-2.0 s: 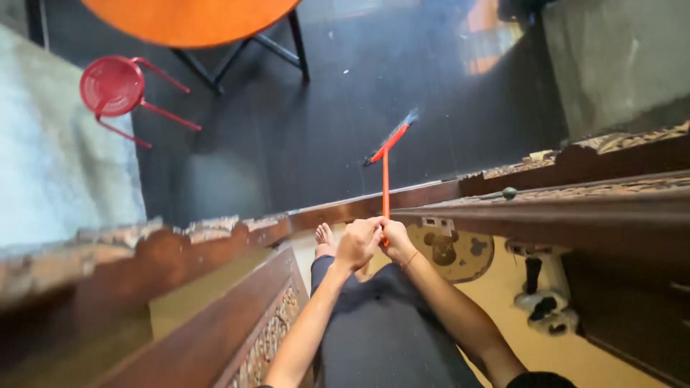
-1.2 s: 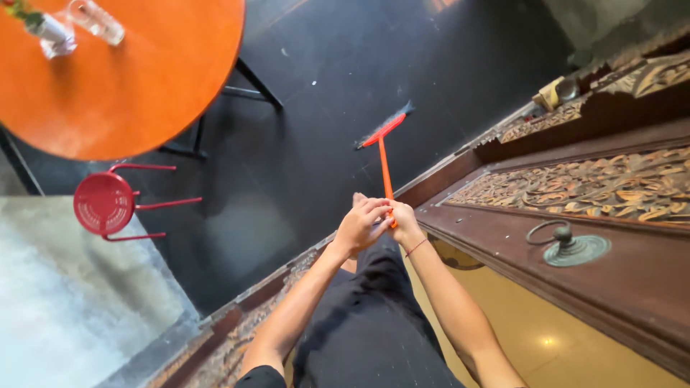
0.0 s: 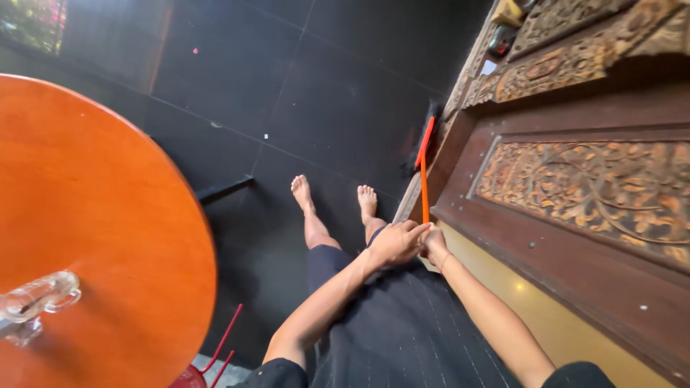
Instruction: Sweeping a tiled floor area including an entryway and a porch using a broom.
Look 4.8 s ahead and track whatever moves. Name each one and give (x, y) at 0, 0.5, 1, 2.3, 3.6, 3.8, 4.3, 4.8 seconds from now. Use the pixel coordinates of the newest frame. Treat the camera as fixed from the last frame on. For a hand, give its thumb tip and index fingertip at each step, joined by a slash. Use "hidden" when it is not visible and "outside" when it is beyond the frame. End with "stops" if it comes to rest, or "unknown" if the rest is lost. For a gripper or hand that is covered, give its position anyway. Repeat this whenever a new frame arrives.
orange broom with red head: (424, 175) (261, 141) (368, 170) (297, 100) (363, 79) (358, 75) (309, 17) (400, 34)
left hand: (420, 249)/(429, 224) (289, 205)/(285, 180) (303, 209)/(305, 201) (331, 176)/(344, 156) (368, 142)/(372, 135) (350, 126)/(355, 125) (368, 97)/(363, 95) (404, 89)/(402, 93)
right hand: (428, 223)/(418, 230) (303, 189)/(299, 187) (359, 233)/(357, 229) (344, 166)/(337, 165) (360, 140)/(366, 134) (325, 131)/(327, 138) (367, 99)/(367, 91) (393, 89)/(397, 93)

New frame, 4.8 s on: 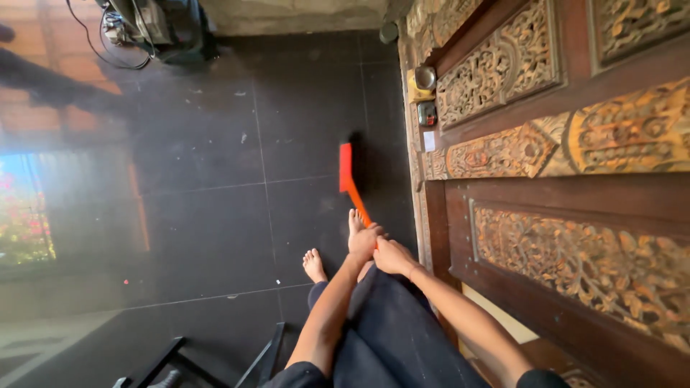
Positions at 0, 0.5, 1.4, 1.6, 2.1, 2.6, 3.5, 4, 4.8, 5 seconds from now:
orange broom with red head: (356, 197) (357, 203) (294, 170) (346, 146) (230, 185) (361, 123) (377, 96) (243, 151) (228, 143) (189, 142)
left hand: (382, 237)/(382, 234) (424, 234)/(421, 227) (369, 193)/(361, 195) (378, 189)/(372, 189) (322, 197)/(319, 195) (382, 165)/(378, 162) (412, 131)/(412, 125) (333, 146)/(328, 143) (280, 159)/(278, 154) (278, 139)/(271, 138)
right hand: (376, 250)/(380, 246) (437, 235)/(432, 228) (367, 201)/(364, 195) (362, 198)/(368, 196) (324, 191)/(321, 189) (359, 173)/(371, 167) (410, 132)/(408, 134) (344, 138)/(339, 137) (268, 154)/(274, 155) (276, 135)/(274, 134)

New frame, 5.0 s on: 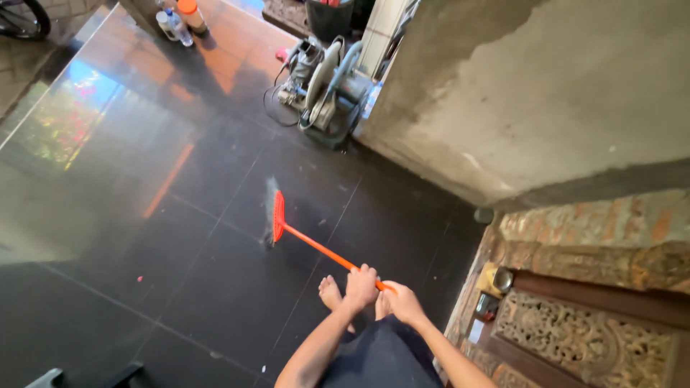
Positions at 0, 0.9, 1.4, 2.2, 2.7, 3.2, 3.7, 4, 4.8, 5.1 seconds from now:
orange broom with red head: (309, 241) (286, 222) (384, 181) (288, 180) (217, 194) (282, 135) (198, 141) (257, 116) (159, 145) (212, 128)
left hand: (379, 283)/(373, 278) (361, 236)/(354, 229) (422, 207)/(415, 212) (361, 202)/(358, 201) (279, 205)/(275, 204) (342, 147)/(335, 143) (275, 149)/(271, 147) (322, 128)/(321, 119) (240, 148)/(238, 146) (255, 154)/(254, 144)
right hand: (387, 290)/(383, 283) (375, 240)/(370, 236) (413, 225)/(415, 222) (374, 205)/(371, 210) (289, 206)/(287, 210) (347, 153)/(345, 159) (288, 144)/(283, 148) (329, 125)/(325, 131) (251, 148)/(247, 153) (245, 152)/(247, 155)

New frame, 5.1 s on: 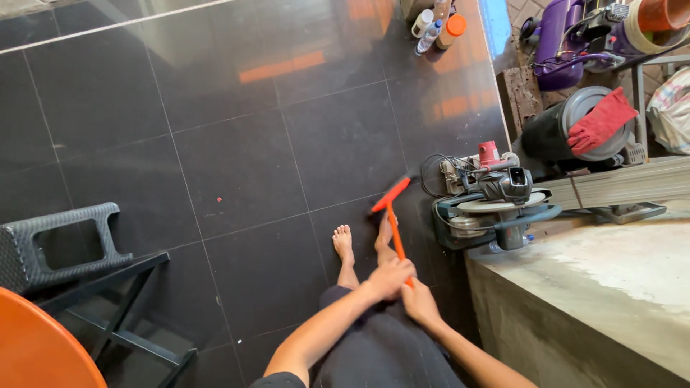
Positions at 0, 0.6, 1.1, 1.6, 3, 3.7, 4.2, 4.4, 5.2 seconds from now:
orange broom with red head: (394, 224) (380, 166) (379, 150) (457, 152) (342, 60) (324, 142) (316, 104) (310, 33) outside
left hand: (406, 284)/(413, 276) (438, 243)/(436, 238) (413, 199)/(411, 189) (504, 217)/(504, 206) (408, 104)/(405, 102) (357, 124)/(352, 129) (350, 81)/(344, 81) (350, 15)/(351, 15) outside
right hand: (403, 283)/(401, 280) (450, 243)/(446, 236) (415, 210)/(408, 209) (504, 222)/(499, 212) (418, 107)/(409, 108) (360, 114)/(362, 107) (351, 76)/(356, 64) (359, 9)/(360, 6) outside

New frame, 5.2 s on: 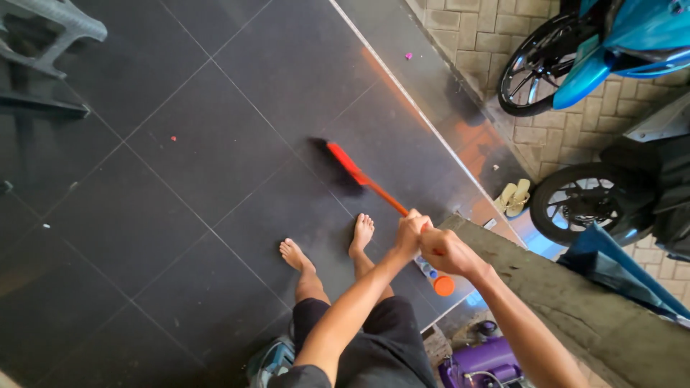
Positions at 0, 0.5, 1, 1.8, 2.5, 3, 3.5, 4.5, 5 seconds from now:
orange broom with red head: (377, 190) (300, 187) (187, 249) (121, 261) (247, 103) (222, 83) (188, 148) (88, 189) (73, 163)
left hand: (434, 229)/(429, 230) (332, 247)/(331, 248) (258, 257)/(247, 255) (171, 271)/(159, 261) (293, 129)/(296, 127) (215, 150)/(231, 137) (241, 168)/(241, 169) (154, 190)/(151, 185) (112, 193)/(110, 194)
right hand: (429, 254)/(436, 254) (325, 295)/(322, 290) (230, 288)/(240, 285) (116, 333)/(127, 322) (273, 152)/(278, 150) (211, 200)/(209, 191) (216, 196)/(225, 196) (116, 216)/(120, 217) (50, 255)/(43, 249)

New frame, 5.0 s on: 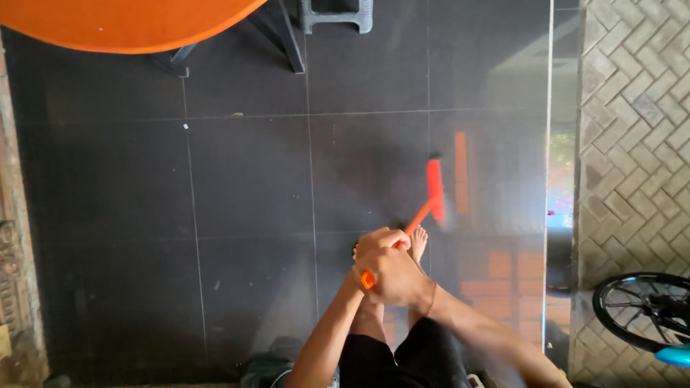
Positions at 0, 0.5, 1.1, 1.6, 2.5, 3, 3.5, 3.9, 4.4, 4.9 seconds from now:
orange broom with red head: (422, 213) (339, 162) (517, 143) (464, 114) (462, 112) (436, 124) (193, 140) (285, 97) (547, 68) outside
left hand: (407, 244)/(405, 243) (385, 185)/(379, 185) (489, 174)/(492, 171) (495, 144)/(490, 141) (500, 153)/(500, 149) (386, 159)/(381, 150) (260, 183)/(244, 151) (337, 129)/(332, 127) (528, 123)/(533, 120) (547, 50)/(550, 43)
right hand: (363, 286)/(362, 276) (385, 202)/(396, 204) (468, 207)/(468, 203) (507, 142)/(510, 147) (509, 167)/(518, 169) (400, 206)/(393, 195) (238, 182)/(243, 178) (333, 122)/(343, 129) (511, 130)/(509, 124) (538, 91)/(545, 86)

